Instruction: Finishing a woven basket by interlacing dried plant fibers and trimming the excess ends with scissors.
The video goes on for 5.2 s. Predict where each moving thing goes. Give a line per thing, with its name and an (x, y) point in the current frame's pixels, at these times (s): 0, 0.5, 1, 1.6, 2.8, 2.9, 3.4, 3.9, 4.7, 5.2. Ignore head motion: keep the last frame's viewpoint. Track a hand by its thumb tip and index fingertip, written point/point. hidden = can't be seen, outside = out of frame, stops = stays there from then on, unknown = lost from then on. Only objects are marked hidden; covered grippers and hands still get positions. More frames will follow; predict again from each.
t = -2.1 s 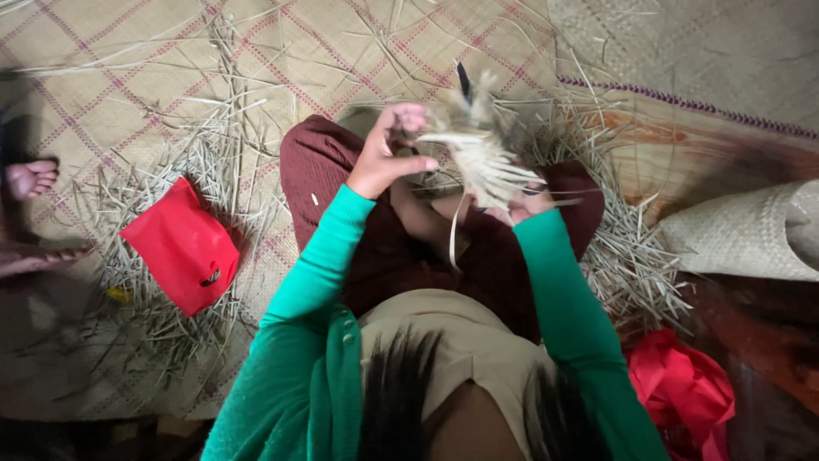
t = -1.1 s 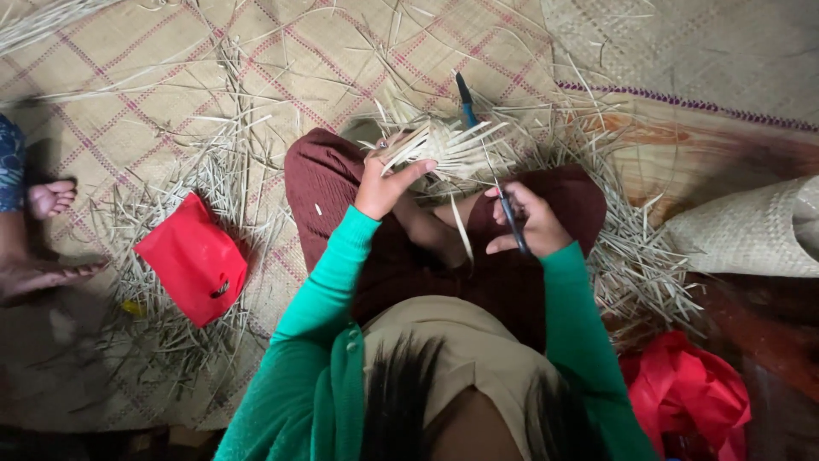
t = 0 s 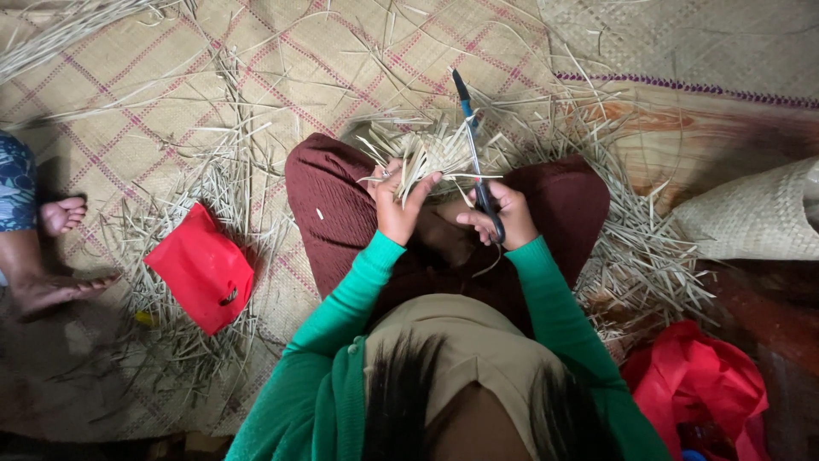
small woven fiber basket: (430, 156) (431, 160) (437, 160) (431, 136) (438, 153) (435, 151) (420, 120) (417, 113) (332, 65) (317, 47)
black-handled scissors: (481, 187) (481, 188) (484, 180) (492, 210) (481, 182) (478, 178) (488, 169) (484, 160) (504, 115) (490, 144)
left hand: (439, 179)/(429, 171) (437, 181)/(429, 172) (440, 180)/(430, 164) (416, 165)/(411, 155) (435, 176)/(435, 165) (436, 175)/(436, 166) (392, 129)/(394, 130) (378, 123)/(400, 136) (312, 98)/(328, 87) (289, 87)/(318, 91)
right hand: (461, 218)/(472, 200) (459, 216)/(468, 197) (464, 202)/(471, 192) (481, 246)/(488, 213) (461, 208)/(474, 194) (457, 206)/(471, 194) (478, 186)/(478, 171) (474, 192)/(486, 160) (506, 137)/(513, 130) (431, 138)/(430, 125)

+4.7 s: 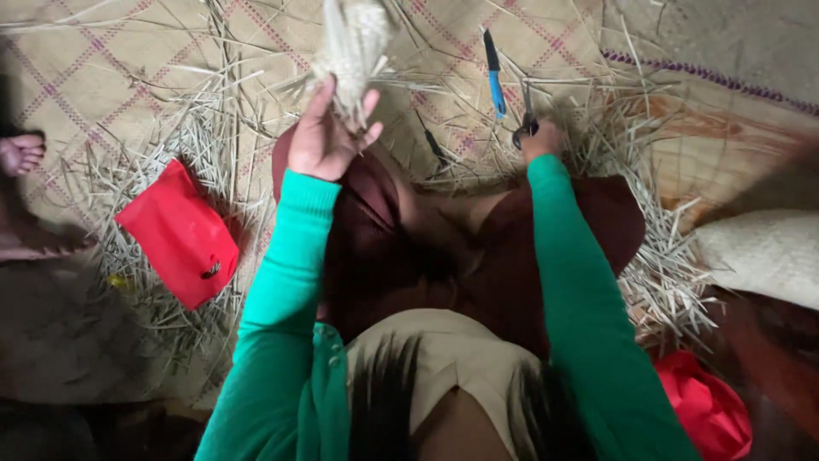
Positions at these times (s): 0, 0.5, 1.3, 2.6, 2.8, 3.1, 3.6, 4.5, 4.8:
small woven fiber basket: (352, 45) (336, 22) outside hidden hidden (246, 38) (416, 87) (485, 132) (463, 151)
black-handled scissors: (529, 115) (512, 148) (512, 148) hidden hidden hidden hidden hidden hidden
thin dark weaving tool: (433, 141) (433, 141) (533, 125) (348, 235) (423, 211) (410, 170) (441, 149) (476, 194) (460, 203)
left hand: (327, 81)/(345, 69) (302, 65)/(333, 72) (297, 28)/(324, 48) unknown
right hand: (523, 133)/(531, 128) (445, 127)/(446, 113) (524, 118)/(526, 103) (341, 239)/(358, 247) (418, 194)/(422, 203) (405, 147)/(403, 135) (450, 83)/(469, 86) (488, 163)/(535, 127) (478, 175)/(520, 134)

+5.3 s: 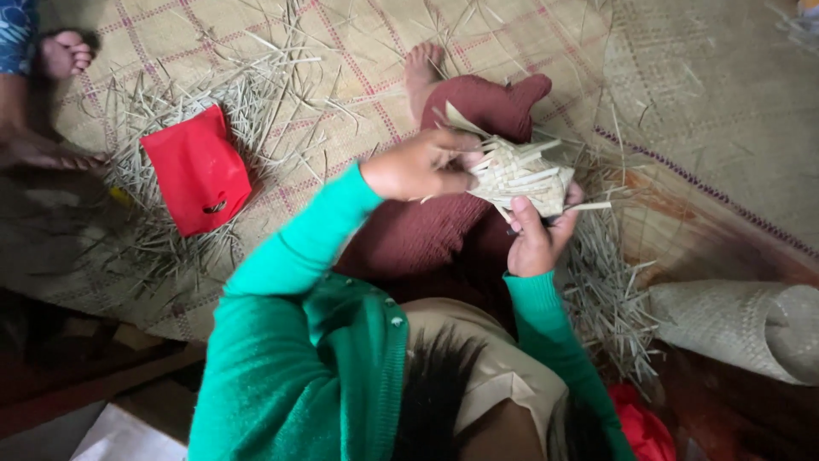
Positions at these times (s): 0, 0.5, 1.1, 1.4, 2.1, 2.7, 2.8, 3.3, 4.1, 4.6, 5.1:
small woven fiber basket: (522, 177) (523, 179) (534, 185) (537, 179) (516, 148) (505, 143) (506, 145) (509, 150) stops
thin dark weaving tool: (514, 227) (515, 235) (519, 235) (521, 231) (509, 189) (486, 171) (483, 173) (493, 167) (502, 181) (489, 170) (491, 167)
left hand: (472, 179)/(487, 162) (470, 183)/(475, 168) (484, 163)/(501, 158) (491, 175)/(495, 172) (475, 155)/(477, 151) (472, 160)/(464, 157) (474, 158)/(465, 154) (473, 156)/(459, 167) (488, 168)/(477, 182) (478, 155)/(467, 177) (482, 157)/(469, 177)
right hand: (520, 196)/(558, 178) (522, 197)/(554, 183) (529, 201)/(568, 184) (531, 200)/(571, 185) (538, 218)/(513, 192) (509, 205)/(484, 173) (507, 208)/(480, 175) (514, 201)/(489, 168) (527, 215)/(498, 183) (503, 194)/(484, 171) (505, 191)/(488, 167)

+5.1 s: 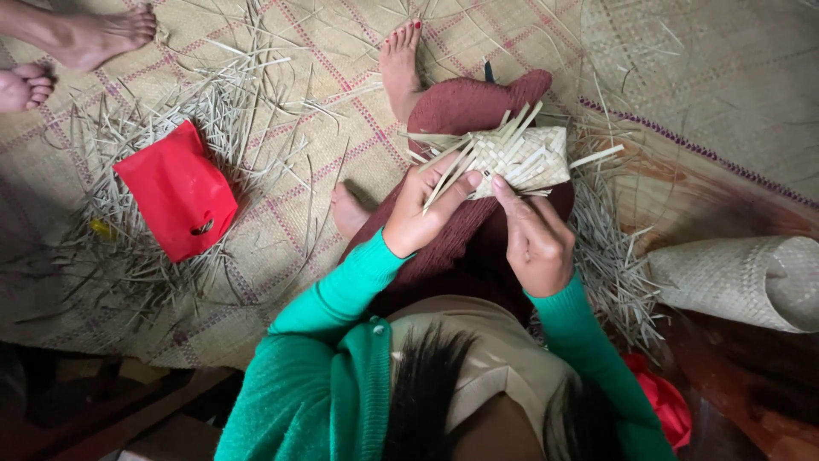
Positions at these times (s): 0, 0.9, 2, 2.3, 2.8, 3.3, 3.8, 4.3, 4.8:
small woven fiber basket: (517, 159) (519, 164) (510, 159) (508, 160) (508, 157) (509, 160) (507, 162) (497, 161) (505, 157)
left hand: (483, 171)/(471, 194) (477, 180)/(458, 199) (466, 174)/(466, 185) (462, 172)/(461, 188) (461, 168)/(458, 186) (466, 170)/(465, 180) (359, 134)/(370, 126) (460, 207)/(464, 209) (450, 180)/(461, 170)
right hand: (510, 199)/(490, 179) (519, 209)/(491, 191) (497, 204)/(501, 183) (493, 204)/(497, 181) (500, 201)/(490, 179) (497, 201)/(488, 174) (495, 199)/(485, 165) (486, 192)/(476, 163) (491, 194)/(480, 163)

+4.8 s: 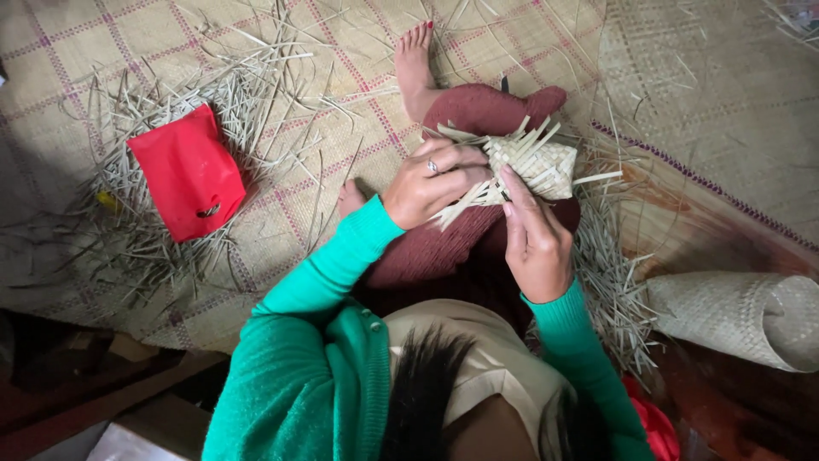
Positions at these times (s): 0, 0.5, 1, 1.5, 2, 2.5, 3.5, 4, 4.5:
left hand: (472, 185)/(482, 177) (490, 224)/(493, 219) (473, 186)/(475, 182) (474, 180)/(478, 177) (480, 180)/(483, 179) (480, 180)/(481, 179) (481, 184)/(487, 177) (481, 187)/(483, 181) (490, 193)/(486, 185)
right hand: (509, 203)/(502, 172) (507, 204)/(500, 175) (507, 205)/(501, 177) (511, 206)/(506, 179) (515, 203)/(510, 178) (515, 203)/(509, 179) (520, 205)/(514, 180) (515, 203)/(508, 179) (508, 208)/(490, 190)

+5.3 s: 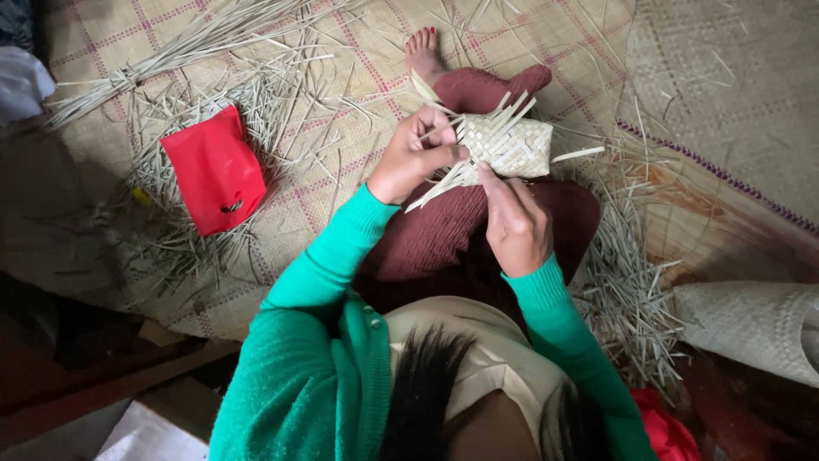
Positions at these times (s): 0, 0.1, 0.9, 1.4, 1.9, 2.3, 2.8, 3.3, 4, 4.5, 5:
small woven fiber basket: (504, 146) (501, 144) (491, 141) (489, 138) (494, 143) (498, 147) (493, 159) (500, 163) (507, 160) (510, 154) (519, 167)
left hand: (469, 151)/(455, 139) (471, 150)/(452, 128) (460, 145)/(432, 117) (452, 141)/(428, 115) (445, 142)/(428, 116) (459, 155)/(439, 121) (461, 166)/(449, 120) (478, 161)/(465, 133) (483, 165)/(468, 126) (489, 166)/(475, 122) (491, 176)/(479, 134)
right hand: (487, 185)/(475, 166) (485, 186)/(471, 163) (476, 192)/(460, 164) (490, 201)/(460, 168) (512, 221)/(487, 183) (525, 233)/(500, 193) (519, 242)/(481, 221) (544, 220)/(519, 206) (515, 200)/(485, 174) (524, 207)/(491, 180) (529, 217)/(495, 191)

